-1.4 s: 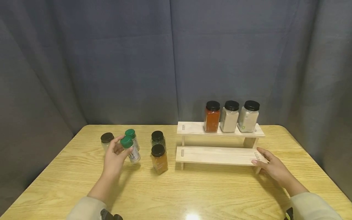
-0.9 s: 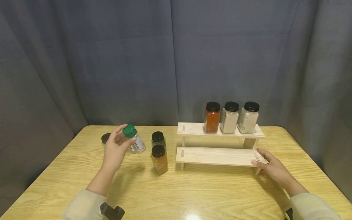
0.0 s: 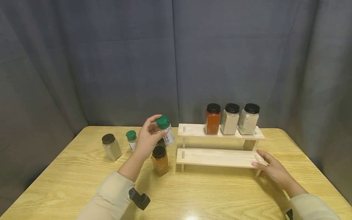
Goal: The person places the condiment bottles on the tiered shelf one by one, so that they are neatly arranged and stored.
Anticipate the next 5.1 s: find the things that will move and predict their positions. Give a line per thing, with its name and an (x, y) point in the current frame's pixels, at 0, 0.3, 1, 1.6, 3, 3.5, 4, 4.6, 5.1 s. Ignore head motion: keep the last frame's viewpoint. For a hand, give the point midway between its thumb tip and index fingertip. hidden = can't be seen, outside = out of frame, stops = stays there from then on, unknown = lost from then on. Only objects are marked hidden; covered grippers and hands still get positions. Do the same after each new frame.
white shaker bottle with green cap: (166, 130) (174, 129) (188, 121) (191, 119) stops
left hand: (166, 122) (175, 120) (189, 113) (193, 111) (187, 113) (173, 122) (163, 137) (159, 149) (161, 151)

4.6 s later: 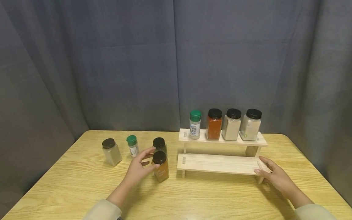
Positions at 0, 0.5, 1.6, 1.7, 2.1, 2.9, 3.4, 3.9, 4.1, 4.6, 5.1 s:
orange spice jar with black lid: (161, 166) (161, 165) (161, 166) (161, 166) (160, 166) (170, 158) (187, 154) (206, 153) (212, 153) (226, 150) (233, 151)
left hand: (159, 154) (162, 156) (163, 158) (163, 158) (162, 157) (171, 149) (188, 146) (206, 144) (212, 144) (225, 141) (233, 142)

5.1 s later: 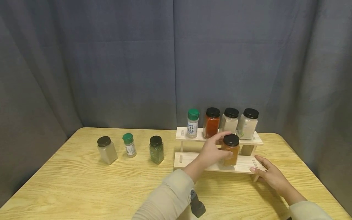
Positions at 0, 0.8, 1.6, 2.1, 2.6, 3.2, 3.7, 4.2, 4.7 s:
orange spice jar with black lid: (230, 150) (242, 153) stops
left hand: (229, 141) (242, 144) (245, 145) (241, 141) (225, 142) (203, 149) (183, 148) (161, 145) (155, 143)

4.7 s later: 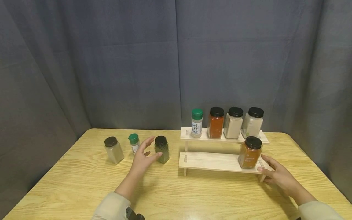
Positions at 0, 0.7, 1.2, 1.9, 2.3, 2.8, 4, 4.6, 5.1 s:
green herb jar with black lid: (162, 150) (162, 149) (162, 149) (162, 149) (164, 146) (177, 148) (213, 150) (225, 152) (230, 153)
left hand: (160, 142) (163, 143) (164, 142) (164, 141) (164, 139) (176, 140) (212, 142) (224, 144) (230, 145)

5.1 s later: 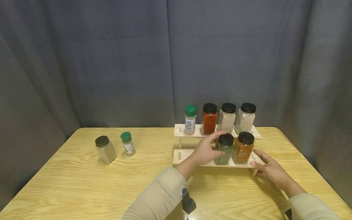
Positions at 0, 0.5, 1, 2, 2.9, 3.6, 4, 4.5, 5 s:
left hand: (223, 141) (224, 140) (214, 137) (174, 139) (131, 143) (108, 140) stops

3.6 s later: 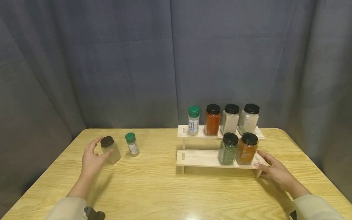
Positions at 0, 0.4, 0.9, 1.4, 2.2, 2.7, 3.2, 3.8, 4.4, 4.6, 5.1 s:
beige spice jar with dark lid: (111, 150) (111, 150) (111, 149) (110, 149) (111, 154) (128, 149) (143, 148) (167, 147) (188, 148) (193, 149) (203, 149)
left hand: (112, 141) (114, 140) (114, 141) (113, 141) (114, 145) (128, 142) (144, 141) (167, 140) (188, 141) (193, 141) (203, 141)

